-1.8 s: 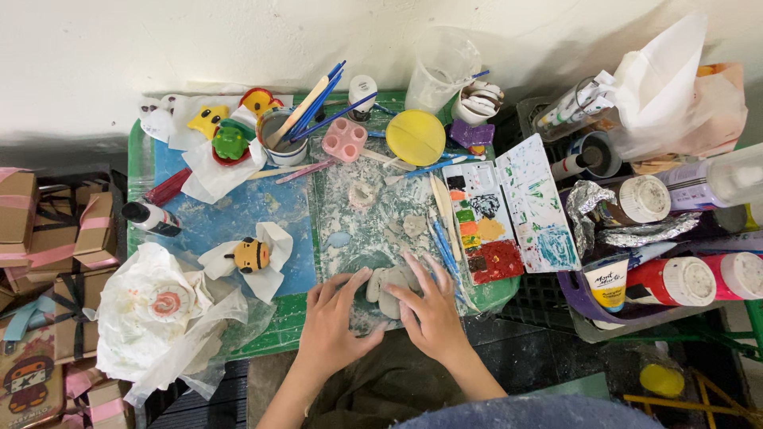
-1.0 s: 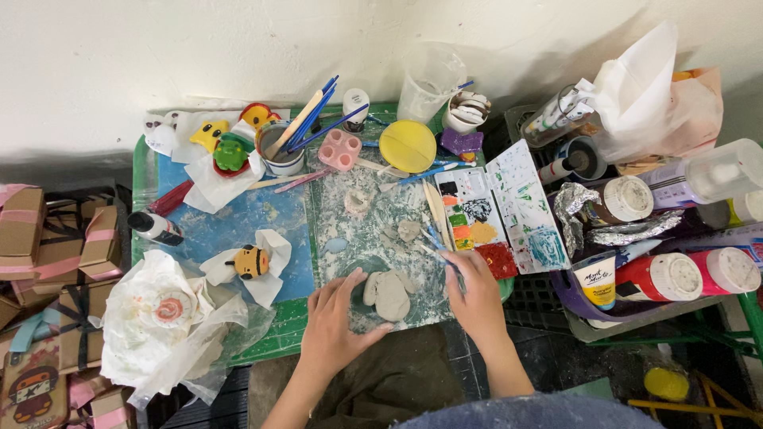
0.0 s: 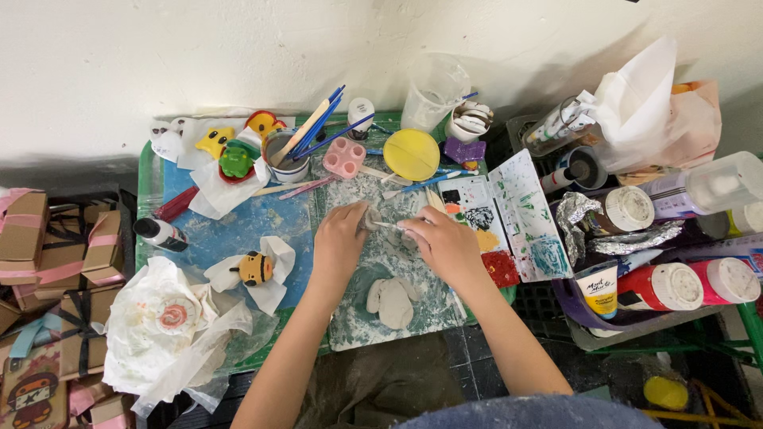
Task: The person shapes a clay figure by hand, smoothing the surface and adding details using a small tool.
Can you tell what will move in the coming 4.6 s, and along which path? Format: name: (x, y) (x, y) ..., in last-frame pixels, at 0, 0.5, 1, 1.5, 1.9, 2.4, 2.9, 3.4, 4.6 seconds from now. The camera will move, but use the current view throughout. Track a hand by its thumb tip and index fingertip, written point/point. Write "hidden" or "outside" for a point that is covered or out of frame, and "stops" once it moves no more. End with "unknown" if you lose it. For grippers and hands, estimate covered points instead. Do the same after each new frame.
blue sculpting tool with white blade tip: (408, 231) (426, 266) (416, 280) (417, 282) (416, 298) (415, 297) (415, 299) (422, 302) (423, 295)
left hand: (364, 233)/(365, 203) (365, 239)/(345, 197) (399, 336)/(360, 283) (395, 337)/(355, 288) (394, 337)/(355, 289) (396, 338)/(355, 289) (397, 336)/(354, 288) (391, 343)/(349, 283) (393, 339)/(351, 282)
right hand: (408, 234)/(402, 227) (422, 272)/(415, 261) (422, 289)/(407, 281) (427, 292)/(409, 288) (424, 306)/(406, 300) (428, 308)/(408, 296) (425, 314)/(410, 297) (433, 316)/(418, 299) (436, 307)/(417, 294)

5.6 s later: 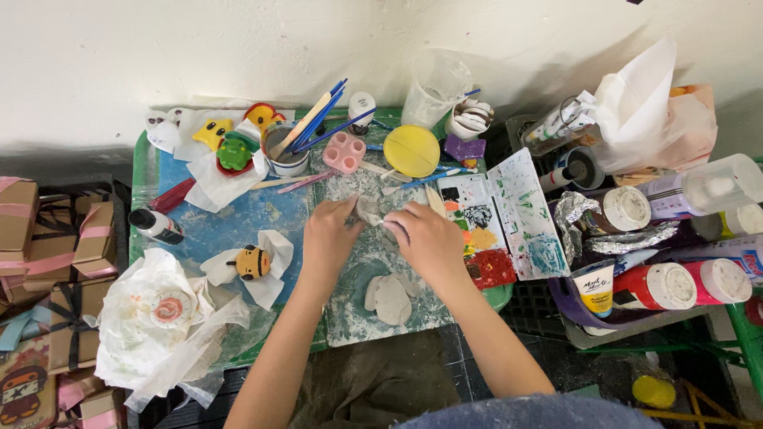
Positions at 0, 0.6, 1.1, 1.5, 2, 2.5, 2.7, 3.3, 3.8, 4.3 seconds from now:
blue sculpting tool with white blade tip: (399, 228) (409, 273) (410, 283) (415, 281) (414, 301) (416, 281) (418, 293) (417, 290) (418, 280) (418, 276)
left hand: (363, 226)/(356, 199) (383, 331)/(351, 281) (387, 327)/(359, 287) stops
right hand: (387, 226)/(390, 223) (413, 283)/(403, 273) (416, 294)/(398, 282) (414, 290)/(406, 279) (418, 311)/(402, 296) (413, 289)/(405, 277) (420, 298)/(408, 287) (418, 297)/(407, 286) (416, 287)/(405, 276) (418, 284)/(410, 274)

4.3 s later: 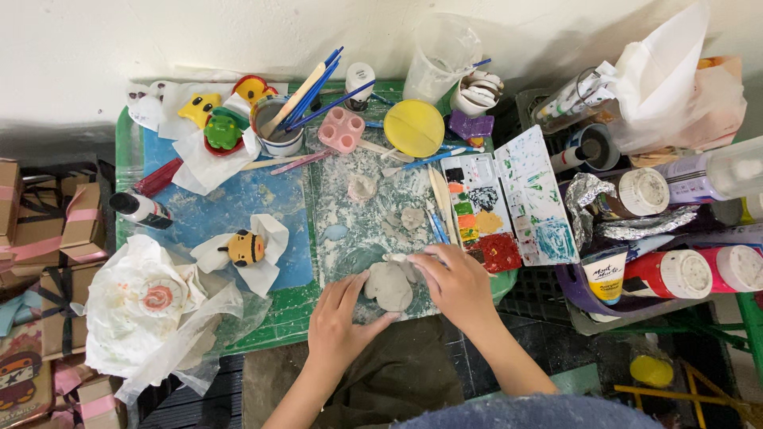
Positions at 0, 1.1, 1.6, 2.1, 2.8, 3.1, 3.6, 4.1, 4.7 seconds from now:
blue sculpting tool with white blade tip: (423, 260) (425, 293) (419, 281) (424, 290) (426, 279) (423, 286) (421, 274) (427, 287) (421, 290)
right hand: (423, 268)/(415, 258) (427, 312)/(407, 297) (416, 289)/(401, 279) (427, 296)/(409, 293) (424, 290)/(409, 285) (421, 287)/(400, 288) (416, 283)/(408, 269) (421, 296)/(408, 284) (415, 299)/(403, 287)

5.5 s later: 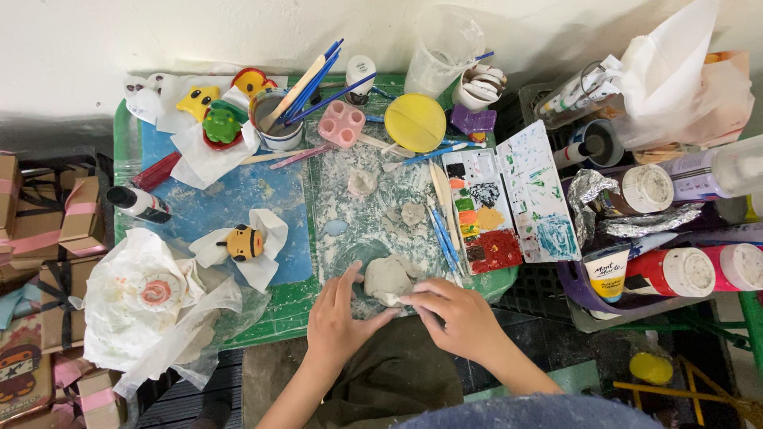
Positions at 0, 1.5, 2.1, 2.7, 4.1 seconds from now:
blue sculpting tool with white blade tip: (423, 304) (412, 265) (422, 259) (409, 249) (431, 266)
right hand: (418, 309)/(405, 297) (412, 277)/(400, 276) (426, 270)/(408, 265) (406, 264)/(393, 265) (429, 278)/(418, 265)

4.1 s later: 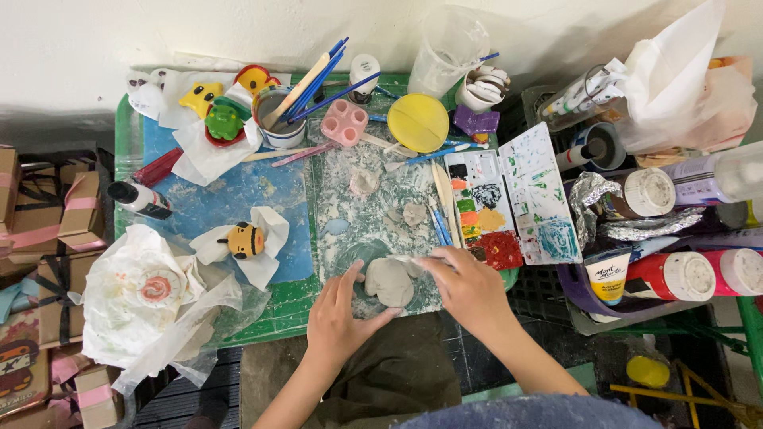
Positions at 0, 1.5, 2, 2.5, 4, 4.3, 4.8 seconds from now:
blue sculpting tool with white blade tip: (433, 263) (423, 290) (409, 283) (409, 279) (473, 285) (474, 284) (456, 299)
left hand: (395, 308)/(359, 262) (394, 307)/(356, 261) (394, 306)/(357, 261) (394, 308)/(358, 261) (415, 312)/(385, 254) (411, 305)/(391, 248) (416, 308)/(397, 246)
right hand: (431, 276)/(419, 262) (433, 300)/(411, 293) (424, 293)/(398, 278) (418, 289)/(398, 275) (459, 284)/(455, 267) (465, 286)/(461, 268) (446, 296)/(444, 277)

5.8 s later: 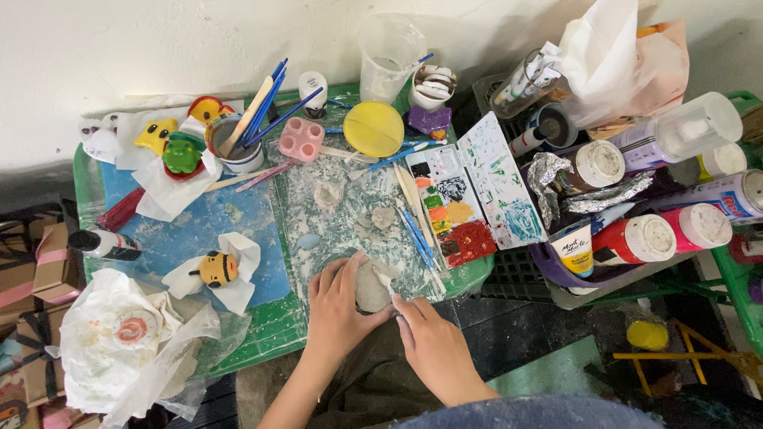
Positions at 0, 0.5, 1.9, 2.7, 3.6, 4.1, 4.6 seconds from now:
blue sculpting tool with white blade tip: (398, 306) (404, 300) (419, 283) stops
blue tool with slim white ends: (414, 236) (414, 236) (420, 242) (403, 207) (389, 204) (403, 208) (417, 305)
left hand: (390, 308)/(358, 254) (390, 310)/(358, 254) (392, 311)/(361, 255) (358, 259)/(316, 217) (341, 212)/(321, 174) (343, 210)/(316, 171) (333, 228)/(307, 191)
right hand: (400, 321)/(396, 299) (406, 308)/(400, 288) (442, 281)/(447, 264) (433, 213)/(441, 207) (412, 206)/(417, 205) (437, 209)/(440, 208) (423, 325)/(436, 331)

